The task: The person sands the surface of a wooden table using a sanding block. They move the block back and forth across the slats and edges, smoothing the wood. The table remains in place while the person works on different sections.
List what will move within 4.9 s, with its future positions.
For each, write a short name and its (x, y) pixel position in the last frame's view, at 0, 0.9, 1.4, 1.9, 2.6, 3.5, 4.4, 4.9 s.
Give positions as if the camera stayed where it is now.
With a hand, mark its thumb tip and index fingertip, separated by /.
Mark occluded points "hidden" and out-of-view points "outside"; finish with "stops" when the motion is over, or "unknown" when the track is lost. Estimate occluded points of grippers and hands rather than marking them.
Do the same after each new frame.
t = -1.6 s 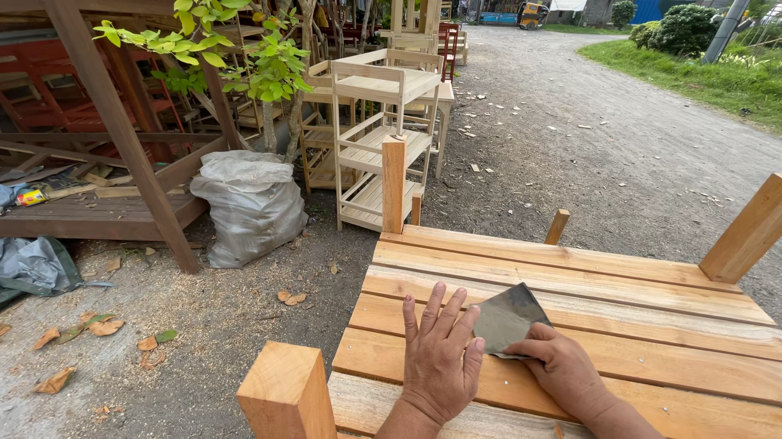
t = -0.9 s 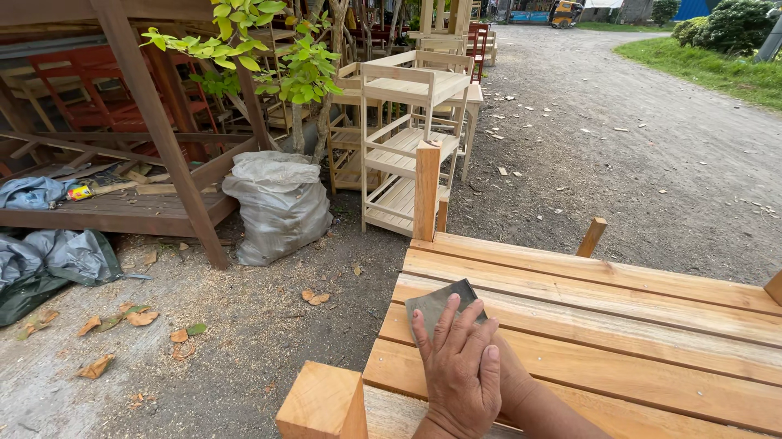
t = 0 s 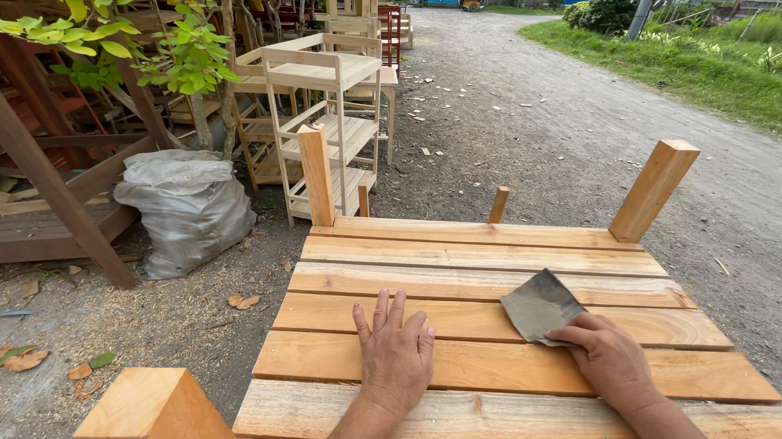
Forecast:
dark gray sandpaper sheet: (542, 309) (713, 319) (774, 343) (772, 346) (664, 337) (747, 343) (637, 338) (554, 333)
left hand: (430, 328)/(421, 315) (591, 338)/(560, 313) (604, 365)/(576, 338) (610, 370)/(578, 352) (590, 373)/(561, 356) (579, 374)/(553, 355) (565, 365)/(545, 348) (537, 349)/(525, 331)
right hand: (564, 344)/(552, 332) (748, 355)/(725, 345) outside outside/(776, 375) (684, 376)/(674, 370) (755, 381)/(741, 370) (652, 380)/(641, 375) (573, 382)/(559, 369)

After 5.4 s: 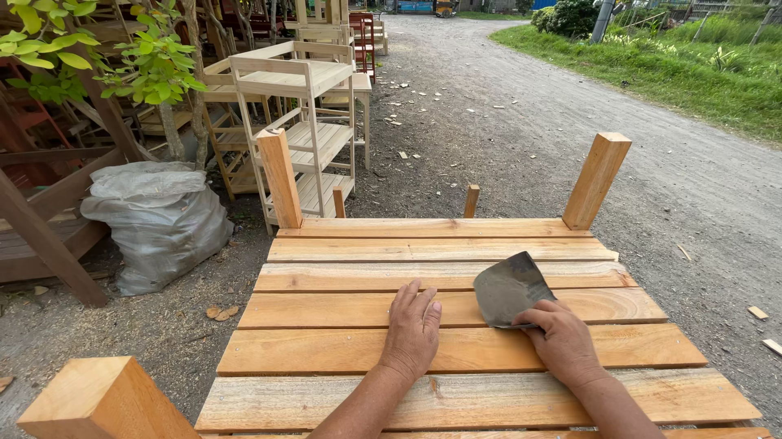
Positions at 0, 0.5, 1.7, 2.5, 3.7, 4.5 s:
dark gray sandpaper sheet: (512, 291) (530, 292) (525, 290) (561, 291) (563, 294) (593, 278)
left hand: (437, 303)/(431, 291) (418, 296)/(414, 284) (358, 294)/(356, 282) (471, 305)/(453, 290) (600, 325)/(600, 326) (634, 303)/(637, 304)
right hand: (522, 327)/(517, 322) (541, 329)/(534, 324) (534, 319)/(530, 312) (575, 319)/(571, 313) (676, 303)/(672, 295) (705, 281)/(674, 276)

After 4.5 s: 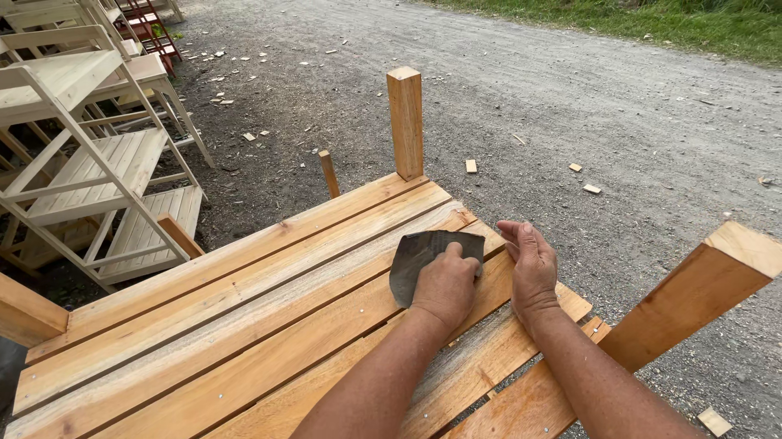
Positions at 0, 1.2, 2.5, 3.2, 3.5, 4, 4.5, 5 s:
dark gray sandpaper sheet: (428, 261) (447, 252) (433, 273) (425, 287) (428, 274) (430, 273) (445, 268) (451, 266)
left hand: (474, 274)/(477, 274) (490, 260)/(494, 261) (480, 279)/(487, 271) (470, 297)/(482, 288) (473, 283)/(480, 277) (476, 279)/(484, 275) (491, 274)/(497, 269) (499, 268)/(506, 264)
right hand: (527, 224)/(501, 224) (556, 216)/(537, 203) (524, 225)/(507, 217) (520, 231)/(503, 224) (520, 231)/(501, 224) (529, 232)/(501, 228) (541, 233)/(512, 228) (548, 233)/(518, 228)

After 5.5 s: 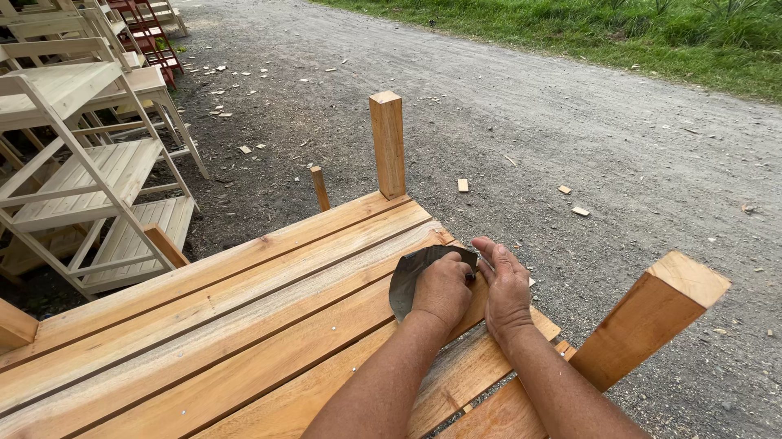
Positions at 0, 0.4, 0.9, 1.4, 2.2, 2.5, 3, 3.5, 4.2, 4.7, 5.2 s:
dark gray sandpaper sheet: (420, 273) (417, 275) (408, 282) (404, 289) (404, 321) (426, 286) (415, 300) (409, 309) (401, 320) (418, 339) (449, 307)
left hand: (462, 282)/(470, 279) (460, 281)/(467, 279) (451, 290)/(457, 287) (448, 295)/(457, 287) (450, 325)/(457, 314) (472, 290)/(478, 282) (460, 293)/(461, 291) (457, 305)/(458, 294) (451, 327)/(455, 320) (469, 358)/(473, 352) (503, 323)/(500, 324)
right hand: (504, 245)/(478, 240) (500, 242)/(477, 238) (496, 243)/(468, 244) (491, 244)/(460, 251) (511, 247)/(478, 251) (511, 246)/(478, 251) (506, 247)/(474, 253) (498, 250)/(470, 256) (509, 254)/(479, 260) (538, 284)/(508, 279) (544, 283)/(514, 271)

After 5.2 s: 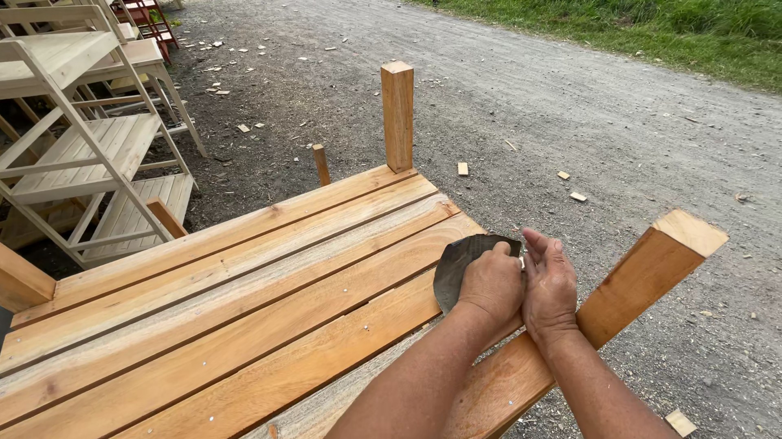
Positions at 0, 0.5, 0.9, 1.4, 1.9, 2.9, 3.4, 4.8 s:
dark gray sandpaper sheet: (466, 265) (483, 245) (475, 253) (468, 260) (462, 264) (412, 304) (431, 303) (375, 322)
left hand: (518, 279)/(514, 280) (542, 249)/(534, 256) (535, 262)/(529, 267) (524, 272)/(523, 273) (517, 282)/(516, 282) (458, 324)/(470, 309) (482, 315)/(488, 310) (426, 343)/(443, 334)
right hand: (559, 241)/(529, 231) (555, 239)/(540, 223) (555, 233)/(535, 223) (565, 233)/(544, 223) (566, 231)/(537, 222) (558, 235)/(528, 225) (556, 237)/(529, 227) (465, 260)/(431, 260)

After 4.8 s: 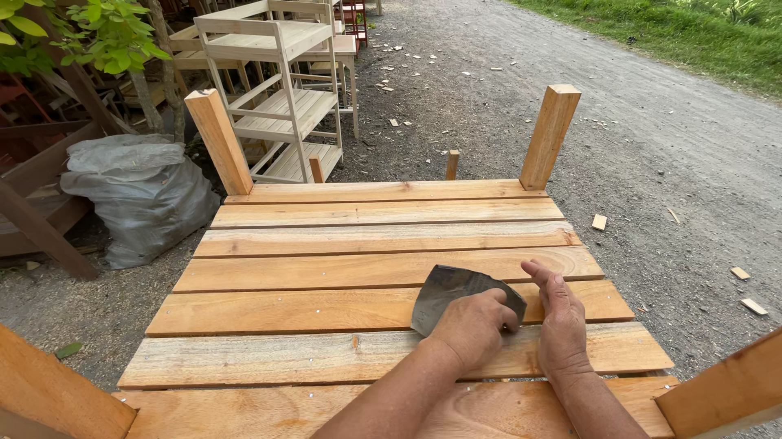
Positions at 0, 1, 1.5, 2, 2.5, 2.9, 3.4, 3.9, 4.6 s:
dark gray sandpaper sheet: (457, 295) (350, 301) (367, 302) (441, 299) (322, 304) (216, 311) (209, 313) (191, 318) (179, 324)
left hand: (496, 331)/(515, 332) (379, 334)/(401, 337) (403, 335)/(417, 338) (483, 334)/(490, 336) (358, 334)/(374, 335) (260, 331)/(273, 332) (243, 337)/(264, 336) (227, 344)/(246, 343) (220, 346)/(237, 344)
right hand: (561, 273)/(527, 265) (455, 271)/(434, 269) (496, 274)/(466, 266) (538, 276)/(509, 268) (453, 266)/(431, 260) (366, 263)/(349, 263) (353, 262)/(341, 266) (344, 268)/(333, 269) (335, 272)/(327, 275)

